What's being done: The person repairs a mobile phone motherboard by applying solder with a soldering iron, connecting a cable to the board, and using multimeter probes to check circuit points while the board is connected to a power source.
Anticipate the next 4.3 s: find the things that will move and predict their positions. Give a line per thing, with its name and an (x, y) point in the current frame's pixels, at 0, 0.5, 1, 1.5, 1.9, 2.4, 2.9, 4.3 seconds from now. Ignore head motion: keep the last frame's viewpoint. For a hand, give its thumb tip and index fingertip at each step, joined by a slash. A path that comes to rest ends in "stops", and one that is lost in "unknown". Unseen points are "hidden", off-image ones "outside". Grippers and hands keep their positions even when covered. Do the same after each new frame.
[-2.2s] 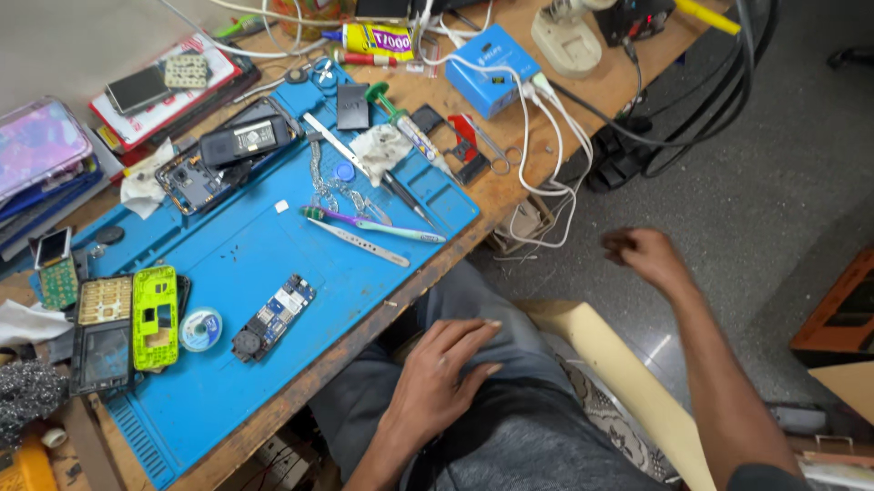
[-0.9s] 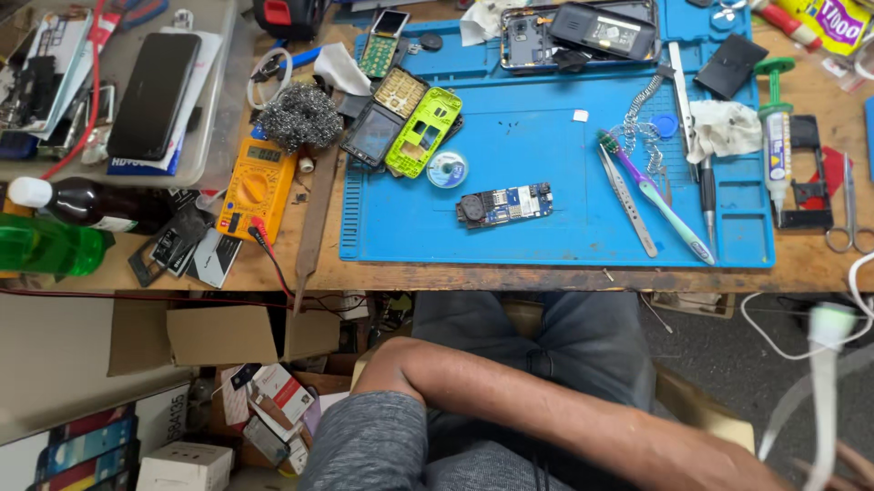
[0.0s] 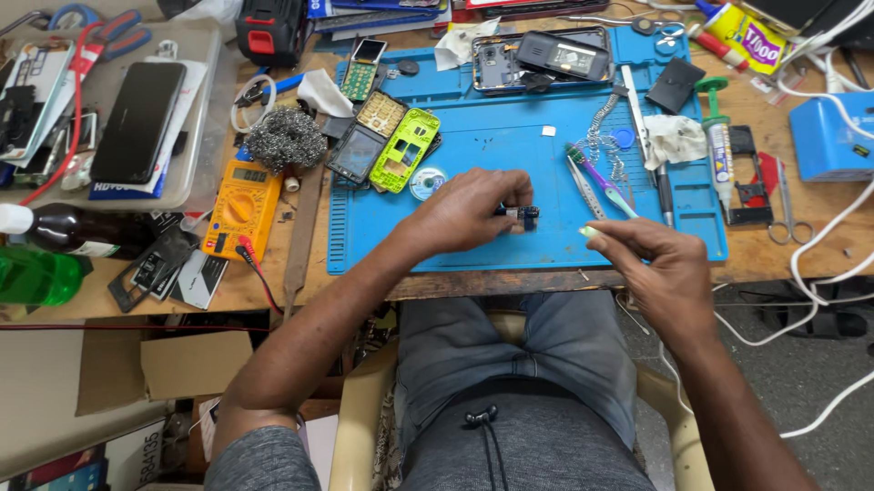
blue phone motherboard: (513, 218) (525, 228) (527, 234) (531, 242) (476, 206) (492, 181) (499, 190) (474, 194)
white USB charging cable: (665, 352) (577, 235) (572, 242) (566, 248) (632, 229) (574, 37) (557, 63) (557, 63)
left hand: (520, 227)/(524, 199) (538, 242)/(546, 225) (534, 249)/(547, 229) (532, 253)/(550, 236) (501, 210)/(512, 184) (505, 153)/(487, 139) (508, 178)/(472, 147) (187, 415)/(204, 407)
right hand: (595, 241)/(591, 224) (576, 242)/(570, 220) (569, 252)/(565, 228) (566, 256)/(561, 234) (642, 300)/(638, 245) (583, 44)/(572, 20) (583, 171)/(585, 129) (402, 371)/(385, 352)

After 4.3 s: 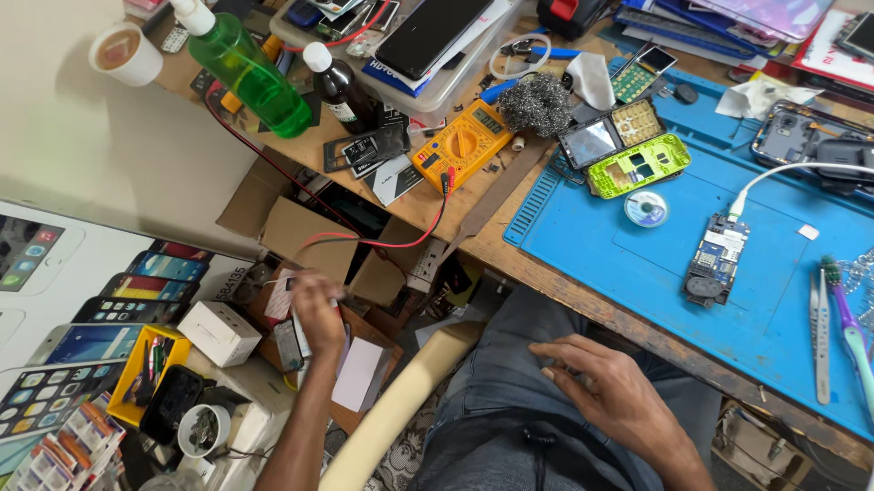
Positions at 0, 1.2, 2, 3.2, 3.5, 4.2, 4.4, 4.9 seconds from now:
blue phone motherboard: (717, 259) (717, 259) (717, 259) (717, 259) (717, 259) (732, 270) (740, 276) (745, 283)
yellow digital multimeter: (462, 145) (574, 239) (622, 228) (622, 228) (622, 228) (622, 228) (610, 212) (619, 215)
red multimeter probe: (311, 254) hidden hidden (685, 448) outside (734, 323) (748, 335) (758, 342)
black multimeter probe: hidden hidden hidden (646, 445) (723, 443) (674, 272) (660, 257) (712, 229)
lime green phone housing: (638, 166) (629, 136) (643, 145) stops
left hand: (320, 278)/(333, 280) (567, 301)/(571, 210) (558, 269)/(572, 239) (743, 477)/(756, 457) (697, 444)/(723, 412) (706, 265)/(723, 262) (682, 244)/(702, 235) (735, 239)/(746, 235)
right hand: (539, 375)/(529, 347) (622, 190)/(625, 149) (678, 311)/(677, 268) (658, 438)/(677, 422) (732, 449)/(756, 439) (690, 308)/(748, 283) (708, 309)/(762, 289) (705, 322)/(761, 295)

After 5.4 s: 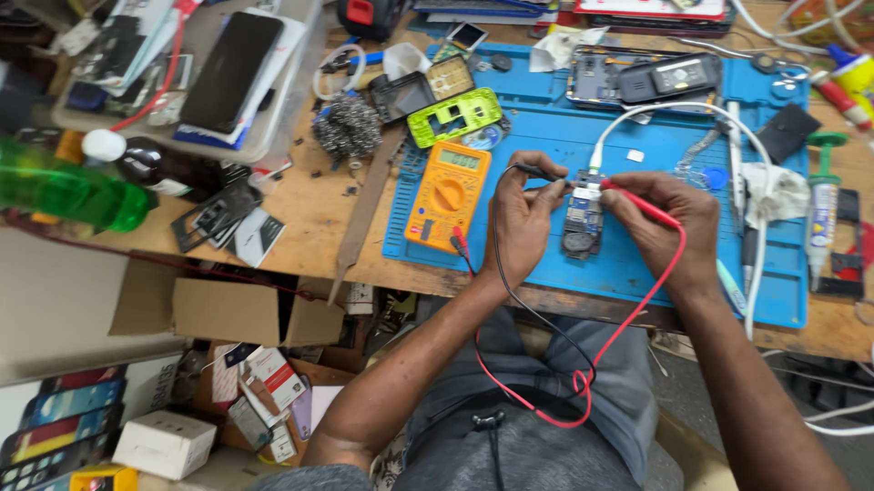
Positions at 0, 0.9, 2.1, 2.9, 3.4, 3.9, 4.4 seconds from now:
red multimeter probe: (642, 206) (637, 210) (655, 213) (492, 178) (466, 188) (529, 178) (537, 178)
black multimeter probe: (537, 172) (551, 175) (643, 227) (629, 335) (573, 322) (647, 202) (639, 204)
left hand: (559, 182)/(555, 170) (565, 184)/(564, 172) (614, 227)/(611, 205) (490, 166)/(495, 153) (484, 178)/(515, 182) (559, 185)/(562, 179) (563, 185)/(566, 179)
right hand: (611, 193)/(616, 176) (603, 199)/(606, 189) (628, 208)/(623, 187) (626, 335)/(626, 257) (591, 343)/(597, 305) (604, 194)/(607, 183) (601, 196)/(604, 185)

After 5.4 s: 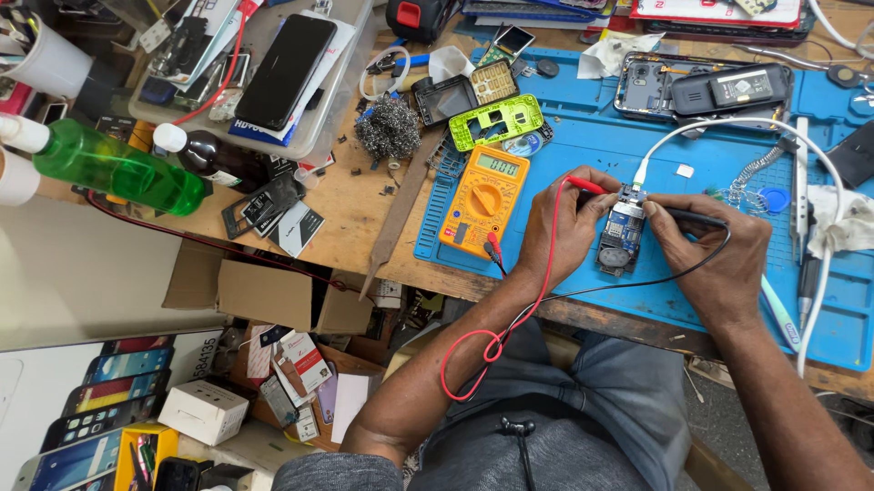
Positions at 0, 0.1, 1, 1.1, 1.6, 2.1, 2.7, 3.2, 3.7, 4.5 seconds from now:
red multimeter probe: (587, 185) (587, 186) (585, 185) (585, 185) (588, 183) (604, 174) (606, 182) stops
left hand: (611, 197)/(613, 190) (611, 197)/(613, 190) (616, 193)/(615, 191) (615, 194)/(617, 192) (613, 195)/(612, 188) (635, 184)/(632, 177) (633, 189)/(631, 182) stops

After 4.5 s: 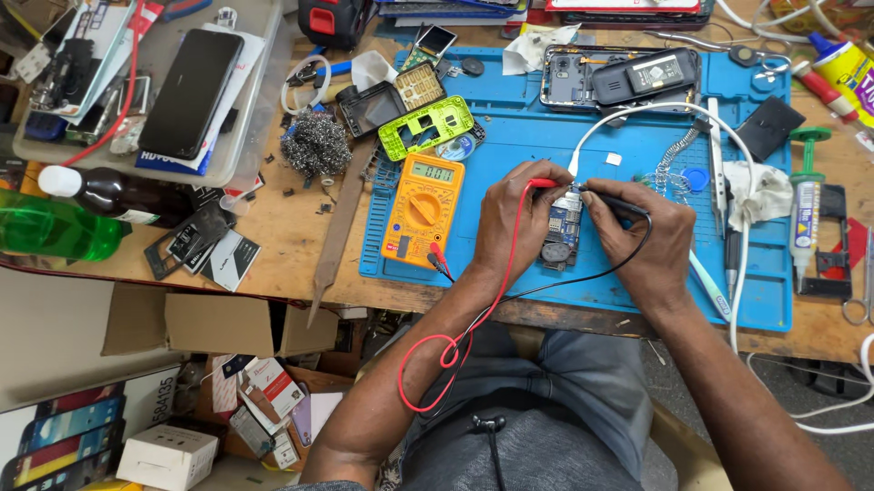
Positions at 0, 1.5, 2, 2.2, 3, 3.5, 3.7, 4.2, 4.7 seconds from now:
red multimeter probe: (545, 183) (548, 181) (550, 183) (551, 183) (552, 184) (553, 185) (527, 181) (514, 202) (509, 218)
black multimeter probe: (620, 203) (615, 204) (615, 206) (615, 206) (614, 206) (618, 206) (648, 206) (631, 230) (643, 238)
right hand: (588, 196)/(592, 179) (584, 193)/(588, 185) (583, 195)/(586, 185) (584, 195)/(586, 185) (584, 194)/(586, 184) (585, 194)/(587, 184) (613, 185)/(616, 167) (583, 230)/(615, 178) (587, 243)/(615, 202)

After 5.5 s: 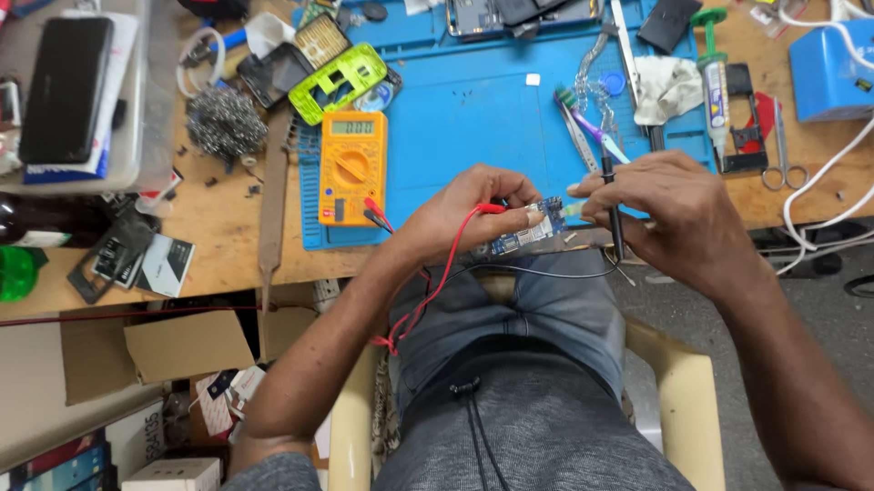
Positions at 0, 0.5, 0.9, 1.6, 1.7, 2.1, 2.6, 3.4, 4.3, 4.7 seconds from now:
blue phone motherboard: (526, 229) (513, 236) (515, 236) (503, 172) (503, 172) (509, 179) (502, 175) (480, 168) stops
white USB charging cable: (579, 209) (560, 226) (563, 228) (557, 217) (558, 217) (562, 259) (562, 259) (546, 256) (535, 261) (535, 261)
red multimeter probe: (492, 209) (487, 204) (491, 204) (456, 125) (457, 127) (466, 127) (460, 125) (448, 157) (455, 204) (459, 207)
black multimeter probe: (613, 211) (602, 218) (602, 221) (593, 218) (595, 216) (588, 210) (582, 204) (569, 225) (564, 201) (566, 195)
left hand: (540, 220)/(537, 220) (528, 234)/(526, 228) (530, 235)/(528, 224) (498, 141)/(495, 108) (500, 139)/(497, 105) (508, 141)/(505, 106) (499, 135)/(496, 104) (483, 118)/(469, 82) (477, 203)/(478, 185) (480, 208)/(475, 189)
right hand: (593, 215)/(594, 201) (569, 230)/(582, 228) (570, 233)/(583, 232) (561, 225)/(572, 212) (562, 221)/(574, 210) (556, 206)/(564, 193) (546, 206)/(557, 192) (541, 225)/(546, 204) (528, 193)/(525, 177) (528, 191)/(528, 181)

